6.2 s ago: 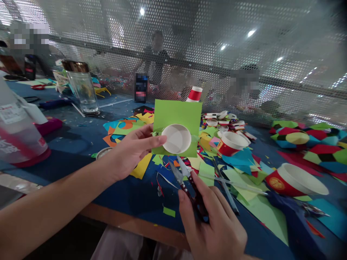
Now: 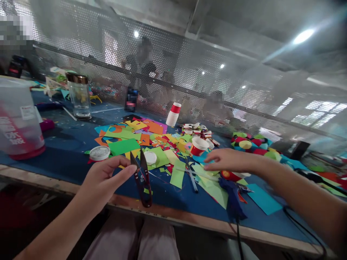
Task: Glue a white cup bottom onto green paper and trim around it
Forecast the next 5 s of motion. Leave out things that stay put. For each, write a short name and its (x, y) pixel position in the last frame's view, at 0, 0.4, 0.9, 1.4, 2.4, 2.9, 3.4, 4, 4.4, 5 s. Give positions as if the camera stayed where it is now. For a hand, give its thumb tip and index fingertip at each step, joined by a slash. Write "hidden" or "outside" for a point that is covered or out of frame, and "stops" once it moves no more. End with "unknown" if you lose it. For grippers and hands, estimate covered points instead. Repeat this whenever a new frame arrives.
green paper with white cup bottom: (151, 157) (151, 157) (151, 157) (151, 157) (152, 134) (148, 121) (153, 124) (155, 132) (160, 142) (161, 143)
dark red thread snips: (143, 178) (157, 145) (168, 130) (193, 133) (177, 135) (174, 138) (180, 149) (192, 161) (191, 159) (190, 157)
left hand: (133, 164)/(129, 172) (157, 134)/(150, 140) (167, 116)/(161, 121) (155, 152)/(145, 144) (149, 138)/(148, 131) (149, 131)/(146, 126) (153, 137)/(151, 129) (157, 148)/(155, 138) (159, 162)/(159, 146) (158, 161)/(158, 148)
right hand: (202, 161)/(201, 148) (209, 113)/(210, 117) (185, 121)/(192, 135) (195, 121)/(184, 131) (171, 141)/(171, 145) (169, 142)/(170, 140) (176, 149)/(177, 155) (176, 154)/(182, 164) stops

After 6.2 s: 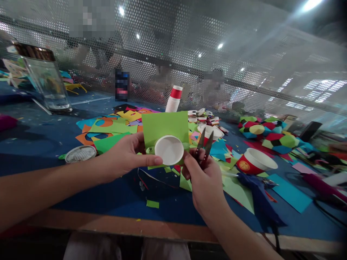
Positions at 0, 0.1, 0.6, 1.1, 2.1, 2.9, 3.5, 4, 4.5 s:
dark red thread snips: (202, 152) (200, 153) (197, 156) (190, 155) (198, 156) stops
right hand: (183, 150)/(188, 160) (182, 151)/(186, 162) (173, 154)/(177, 162) (164, 166)/(170, 164) (178, 150)/(183, 163) (177, 151)/(182, 164) (178, 151)/(183, 164) (179, 150)/(182, 162) (174, 160)/(178, 165)

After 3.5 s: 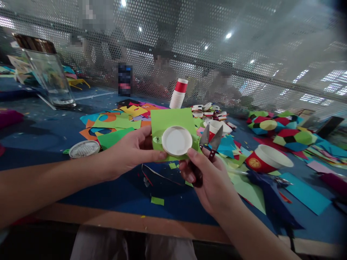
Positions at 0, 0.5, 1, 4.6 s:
green paper with white cup bottom: (175, 135) (175, 136) (174, 132) (154, 123)
left hand: (175, 158)/(171, 133) (176, 161)/(174, 135) (174, 159)/(172, 135) (154, 134)/(147, 140)
right hand: (184, 146)/(189, 160) (186, 146)/(189, 158) (181, 156)/(184, 161) unknown

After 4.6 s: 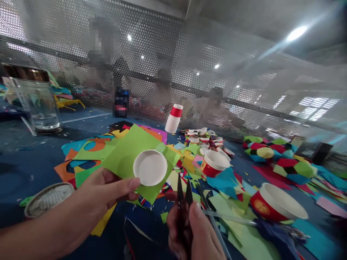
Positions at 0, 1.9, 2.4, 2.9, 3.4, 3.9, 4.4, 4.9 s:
green paper with white cup bottom: (143, 162) (146, 137) (142, 139) (139, 138) (141, 144) stops
dark red thread snips: hidden (165, 148) (163, 156) (158, 156) stops
left hand: (141, 181)/(134, 183) (149, 145)/(144, 141) (144, 147)/(142, 143) (143, 142)/(141, 139) (145, 150)/(142, 145) stops

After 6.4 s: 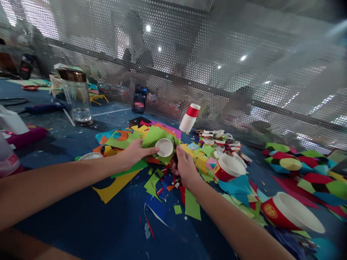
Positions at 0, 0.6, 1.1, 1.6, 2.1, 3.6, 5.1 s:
green paper with white cup bottom: (161, 144) (160, 141) (159, 140) (160, 140) (159, 142) (159, 142) (162, 153)
left hand: (162, 150)/(159, 147) (161, 146)/(157, 140) (159, 143)/(156, 141) (160, 145)/(156, 142) (160, 146)/(157, 142) (157, 145)/(152, 132) (163, 147)/(163, 150)
right hand: (177, 143)/(175, 159) (174, 143)/(173, 159) (172, 144)/(174, 159) (175, 143)/(173, 158) (174, 143)/(175, 159) (173, 144)/(174, 159) (170, 146)/(173, 163)

